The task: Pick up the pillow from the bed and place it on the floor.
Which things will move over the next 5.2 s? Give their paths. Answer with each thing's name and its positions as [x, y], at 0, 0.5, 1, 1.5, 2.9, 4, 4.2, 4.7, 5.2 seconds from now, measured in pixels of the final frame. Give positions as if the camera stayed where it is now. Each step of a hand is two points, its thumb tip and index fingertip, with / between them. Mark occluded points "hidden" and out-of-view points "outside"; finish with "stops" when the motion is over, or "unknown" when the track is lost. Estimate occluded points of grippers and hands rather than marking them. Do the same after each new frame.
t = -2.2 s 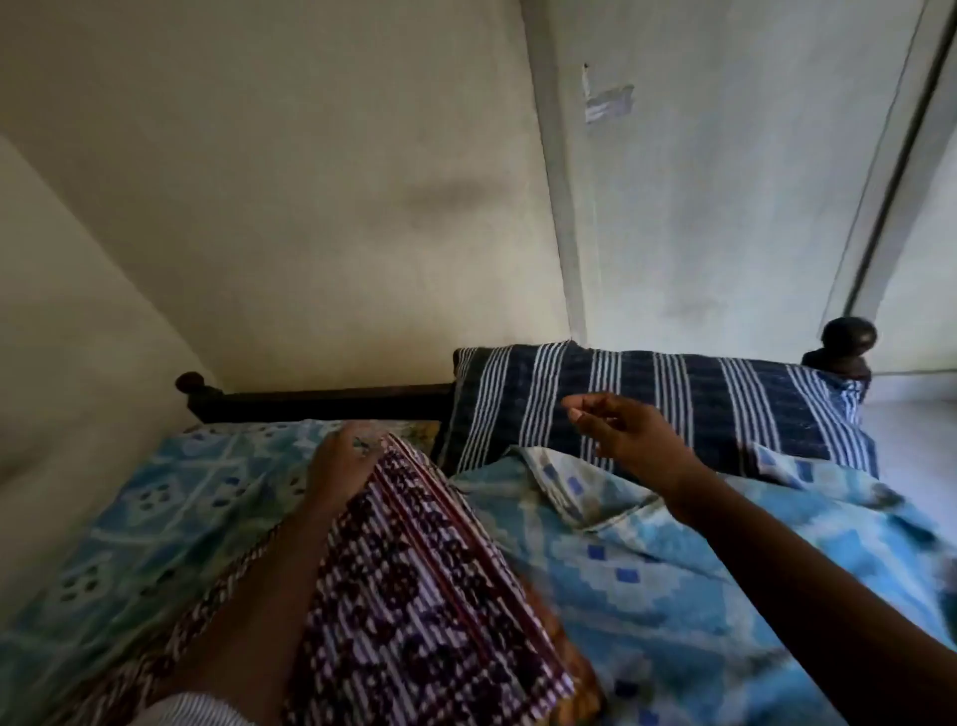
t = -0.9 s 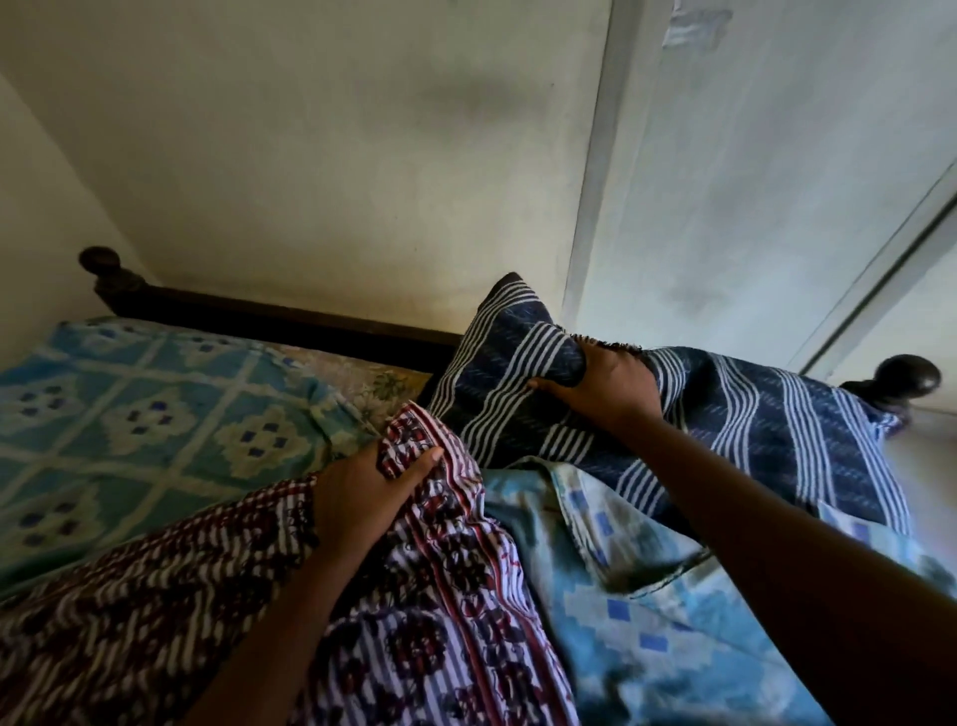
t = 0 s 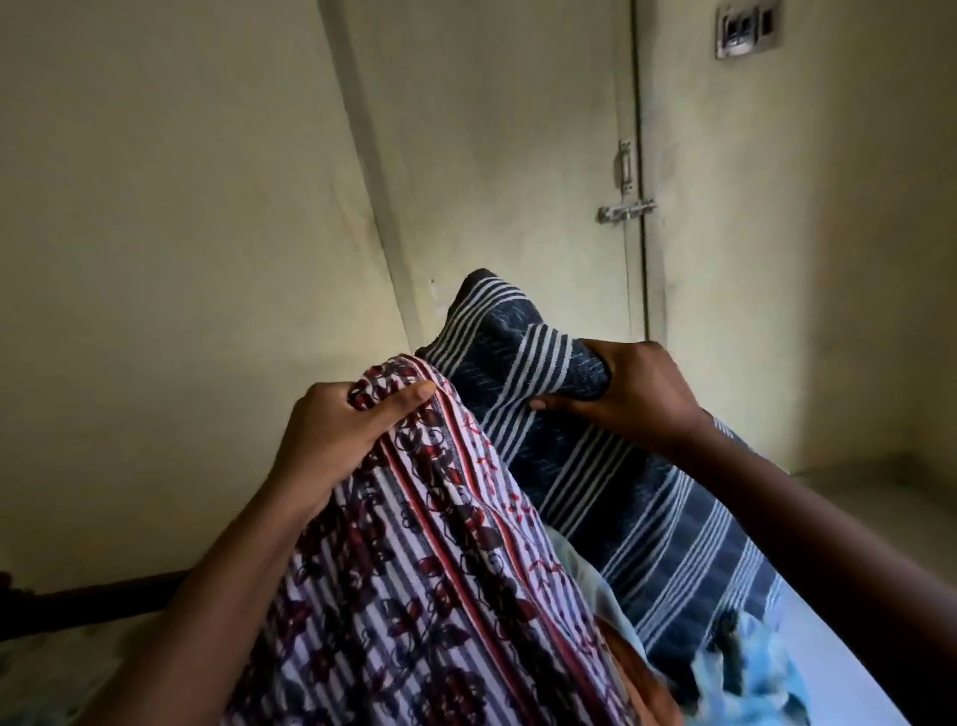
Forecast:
maroon floral patterned pillow: [426, 584] [703, 500] outside outside hidden hidden hidden hidden hidden
navy pillow with white stripes: [613, 486] outside outside hidden hidden outside stops
left hand: [427, 387]/[388, 419] [842, 254]/[758, 296] outside outside unknown
right hand: [536, 404]/[549, 370] [936, 295]/[950, 280] outside unknown

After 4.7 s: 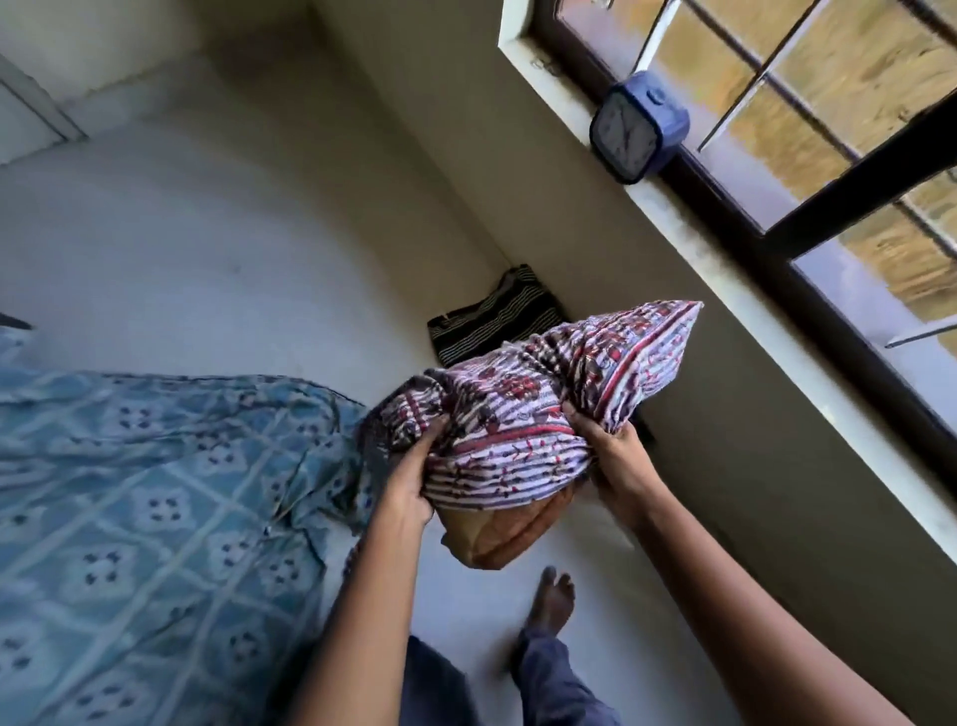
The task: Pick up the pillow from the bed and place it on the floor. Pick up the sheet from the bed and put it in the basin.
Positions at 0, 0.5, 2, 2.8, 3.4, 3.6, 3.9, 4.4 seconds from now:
maroon floral patterned pillow: [516, 412] [556, 403] [540, 395] [547, 399] [564, 401] stops
left hand: [459, 410]/[469, 424] [536, 450]/[519, 438] [505, 399]/[492, 406] [534, 473]/[509, 481] [551, 516]/[544, 517] [535, 541]/[527, 537] [477, 679]/[471, 655] outside
right hand: [566, 410]/[563, 397] [607, 456]/[615, 441] [581, 374]/[600, 347] [604, 497]/[603, 505] [614, 516]/[609, 513] [649, 520]/[639, 511] [668, 562]/[652, 545] [325, 710]/[317, 691]

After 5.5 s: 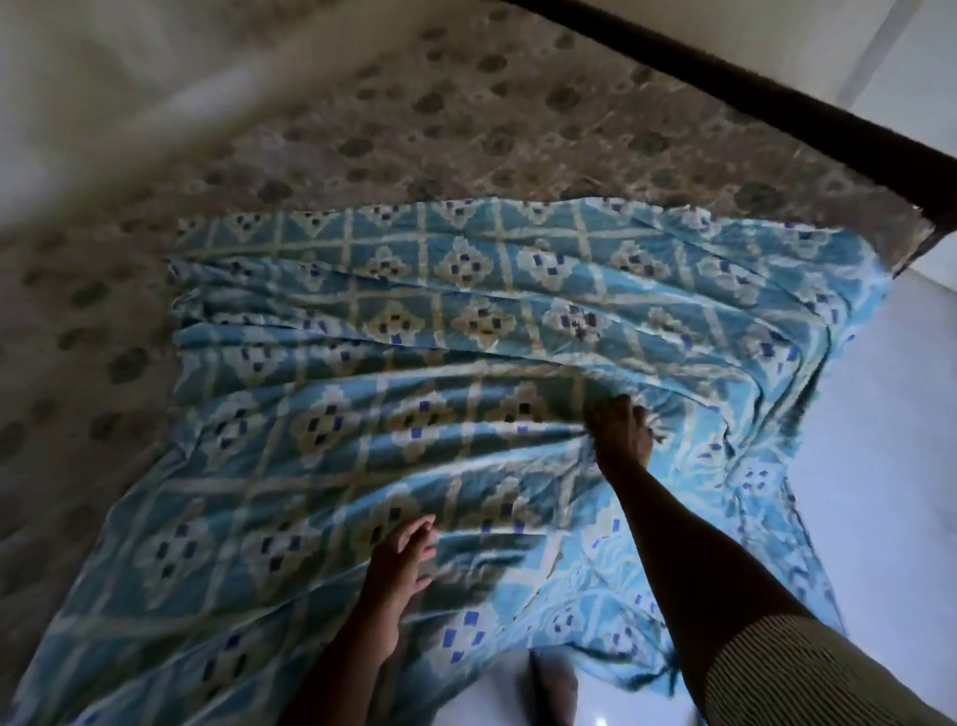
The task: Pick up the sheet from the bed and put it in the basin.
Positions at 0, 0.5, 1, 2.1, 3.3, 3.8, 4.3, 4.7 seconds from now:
blue patterned bed sheet: [464, 434] [419, 513] [302, 716] outside hidden hidden hidden hidden

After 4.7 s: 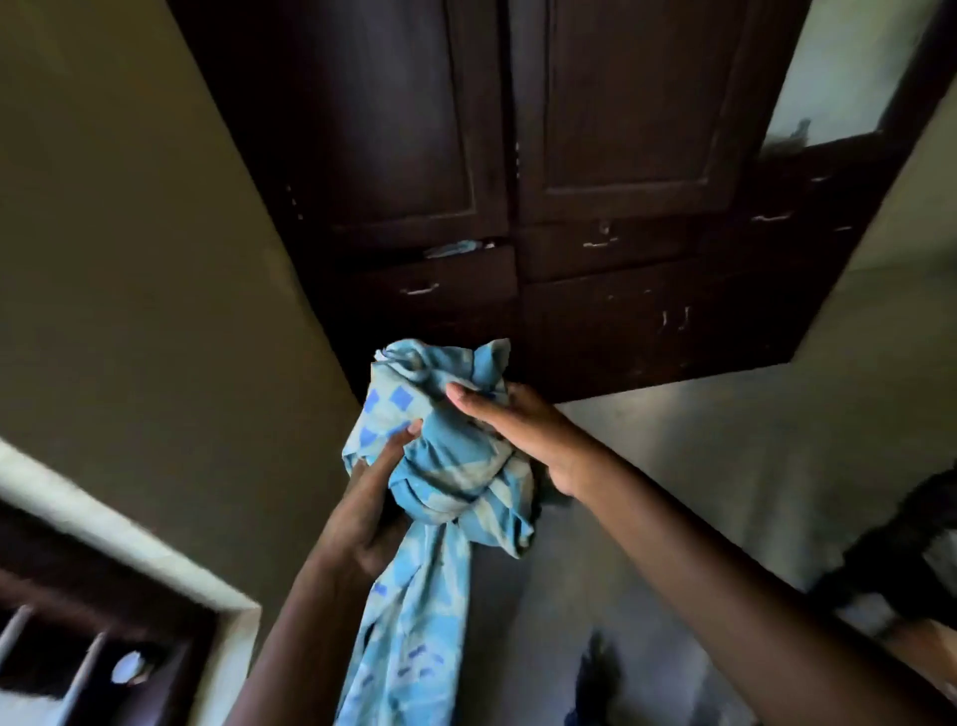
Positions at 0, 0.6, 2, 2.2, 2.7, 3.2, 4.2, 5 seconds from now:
blue patterned bed sheet: [437, 472] [711, 236] outside outside outside outside outside outside
left hand: [442, 418]/[467, 416] [741, 179]/[748, 192] outside outside outside outside outside outside
right hand: [457, 391]/[449, 387] [738, 186]/[742, 175] outside outside outside outside outside outside

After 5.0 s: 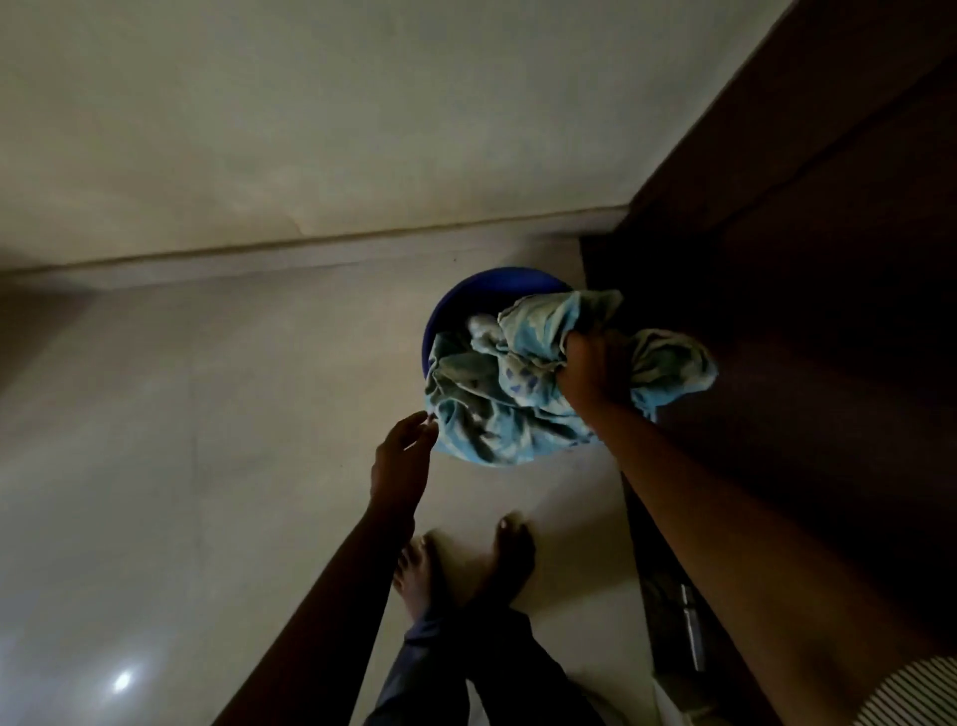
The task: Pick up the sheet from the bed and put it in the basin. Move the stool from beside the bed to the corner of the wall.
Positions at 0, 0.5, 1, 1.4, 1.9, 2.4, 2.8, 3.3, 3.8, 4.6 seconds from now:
blue patterned bed sheet: [531, 382] [527, 362] [525, 346] [514, 341] [515, 348] [515, 348] [515, 348] hidden hidden hidden

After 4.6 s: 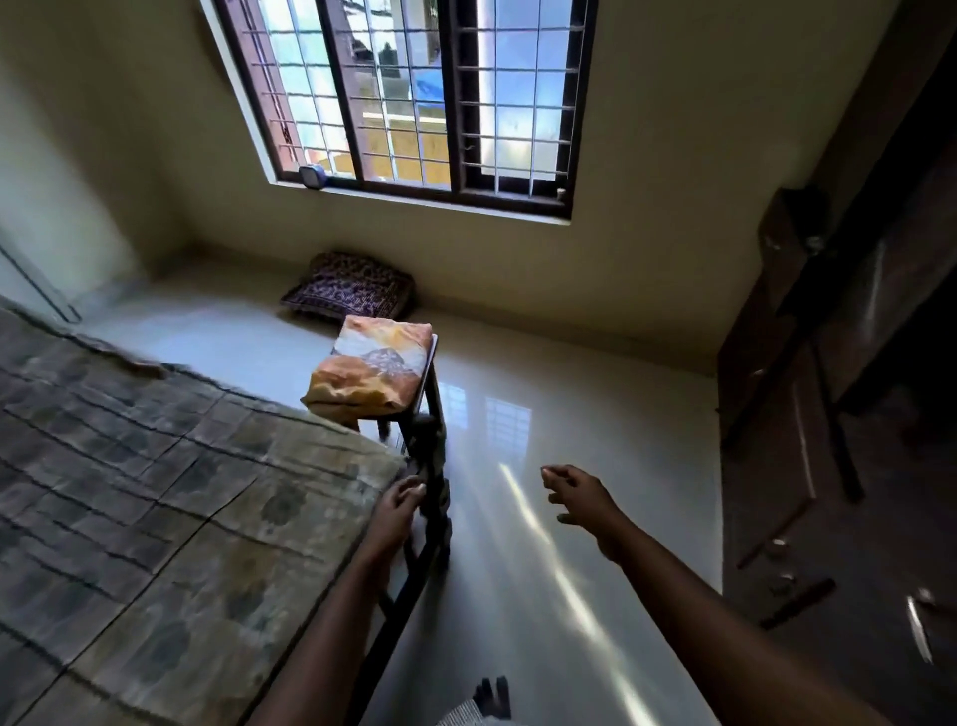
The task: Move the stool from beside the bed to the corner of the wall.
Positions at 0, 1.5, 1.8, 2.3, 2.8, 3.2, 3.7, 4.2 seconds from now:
folded orange and white patterned cloth: [371, 364] [372, 348] [372, 322] [410, 271] [431, 213] [370, 210] [276, 213] [165, 225]
left hand: [421, 482]/[422, 474] [384, 364]/[396, 378] [377, 338]/[379, 349] [406, 282]/[411, 297] [430, 212]/[414, 219] [349, 212]/[341, 215] [257, 203]/[251, 207] [132, 232]/[120, 231]
right hand: [543, 462]/[538, 462] [429, 313]/[431, 320] [412, 306]/[425, 321] [416, 255]/[419, 264] [418, 203]/[418, 210] [347, 182]/[347, 189] [264, 192]/[246, 192] [145, 190]/[132, 195]

